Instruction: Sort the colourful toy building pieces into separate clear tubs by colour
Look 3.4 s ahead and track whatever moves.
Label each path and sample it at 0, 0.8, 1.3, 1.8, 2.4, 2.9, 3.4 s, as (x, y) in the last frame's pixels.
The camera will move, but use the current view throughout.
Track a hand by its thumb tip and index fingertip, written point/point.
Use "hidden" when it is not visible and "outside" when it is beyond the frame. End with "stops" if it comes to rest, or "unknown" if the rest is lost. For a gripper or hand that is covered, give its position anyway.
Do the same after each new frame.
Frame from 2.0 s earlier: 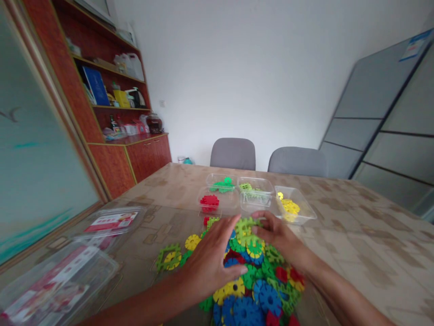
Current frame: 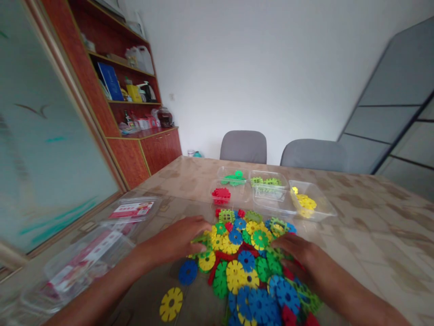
bunch of blue snowflake discs: (285, 293) (284, 286) (287, 298) (280, 294) (279, 299) (272, 289) (266, 321)
bunch of blue snowflake discs: (250, 303) (250, 303) (250, 303) (250, 303) (247, 312) (245, 318) (239, 322)
left hand: (206, 250)/(213, 237) (247, 302)/(247, 302) outside/(269, 316) (242, 280)/(246, 277) outside/(274, 306) (262, 298)/(262, 302) outside
right hand: (280, 261)/(269, 257) (284, 283)/(279, 289) (302, 324)/(270, 281) (301, 305)/(279, 290) (289, 306)/(271, 286) (285, 298)/(268, 285) outside/(260, 313)

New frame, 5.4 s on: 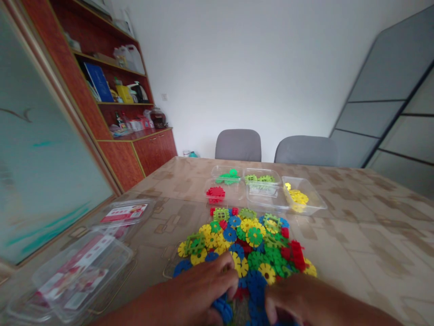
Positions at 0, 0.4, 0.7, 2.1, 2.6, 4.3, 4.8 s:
bunch of blue snowflake discs: (279, 321) (272, 261) (275, 236) hidden hidden hidden hidden
bunch of blue snowflake discs: (222, 309) (230, 279) (234, 244) hidden hidden hidden hidden
bunch of blue snowflake discs: hidden hidden hidden hidden (253, 308) (252, 316) (250, 319)
small stack of blue snowflake discs: hidden hidden hidden hidden (284, 310) (281, 295) hidden
left hand: (218, 325)/(231, 303) (232, 291)/(240, 278) (236, 254)/(244, 240) unknown
right hand: outside/(272, 320) (271, 260)/(266, 255) (273, 231)/(273, 232) unknown

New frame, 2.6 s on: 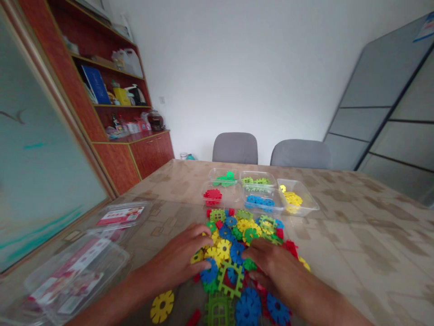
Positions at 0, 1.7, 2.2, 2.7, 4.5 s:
bunch of blue snowflake discs: (248, 307) (247, 315) (245, 319) (233, 292) hidden
small stack of blue snowflake discs: (278, 308) (275, 294) hidden hidden hidden
left hand: (210, 262)/(217, 249) outside/(257, 310) outside/(254, 310) (240, 299)/(238, 290) unknown
right hand: (255, 269)/(245, 267) (275, 284)/(271, 296) unknown

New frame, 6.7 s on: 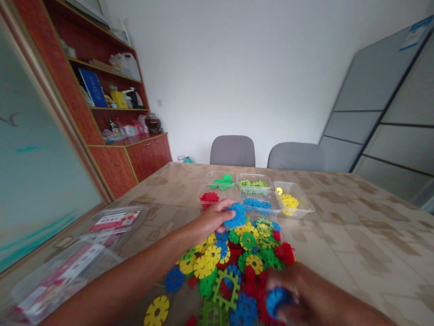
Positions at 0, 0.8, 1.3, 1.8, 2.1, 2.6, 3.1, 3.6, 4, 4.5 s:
left hand: (237, 214)/(239, 207) (218, 214)/(225, 209) (209, 259)/(220, 252) (211, 278)/(227, 264) (213, 279)/(227, 260) (212, 280)/(219, 263) (220, 280)/(220, 266) (215, 258)/(221, 259) (211, 266)/(220, 264) (202, 271)/(210, 263)
right hand: (280, 310)/(275, 308) (279, 215)/(273, 215) (264, 278)/(251, 282) (252, 262)/(238, 256) (253, 268)/(241, 253) (253, 254)/(249, 263) (253, 255)/(251, 262) (256, 248)/(256, 259) (253, 252)/(249, 259) (230, 286)/(216, 269)

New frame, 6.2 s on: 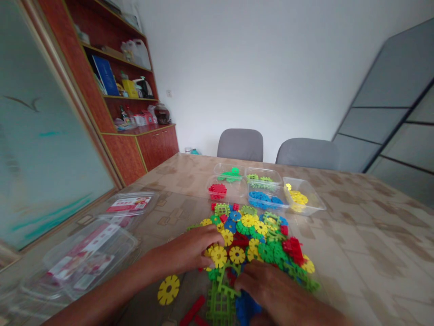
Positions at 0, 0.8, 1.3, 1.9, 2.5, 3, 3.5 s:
stack of blue snowflake discs: hidden (251, 296) (266, 275) (263, 300) (253, 306) stops
left hand: (213, 264)/(222, 253) (212, 265)/(222, 252) (210, 266)/(221, 254) (209, 261)/(205, 263) (205, 281)/(218, 267) (205, 268)/(216, 267) (203, 272)/(214, 267)

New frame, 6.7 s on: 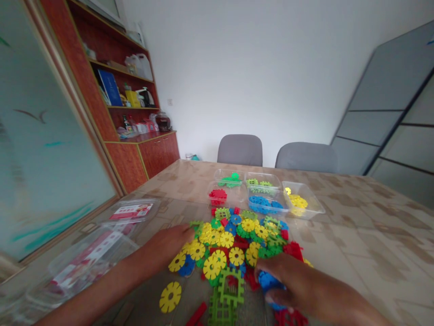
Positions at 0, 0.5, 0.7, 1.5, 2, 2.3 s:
stack of blue snowflake discs: (272, 289) (269, 287) (268, 278) (280, 198) hidden hidden
blue snowflake disc: (186, 266) (186, 268) (185, 268) (237, 212) hidden hidden
left hand: (190, 245)/(192, 250) (177, 280)/(192, 263) (179, 282)/(187, 267) (237, 209)/(243, 206) (251, 199)/(254, 196) (232, 211)/(236, 212)
right hand: (275, 301)/(256, 279) (271, 291)/(260, 284) (273, 283)/(260, 278) (277, 190)/(282, 197) (284, 196)/(281, 198) (292, 235)/(291, 239)

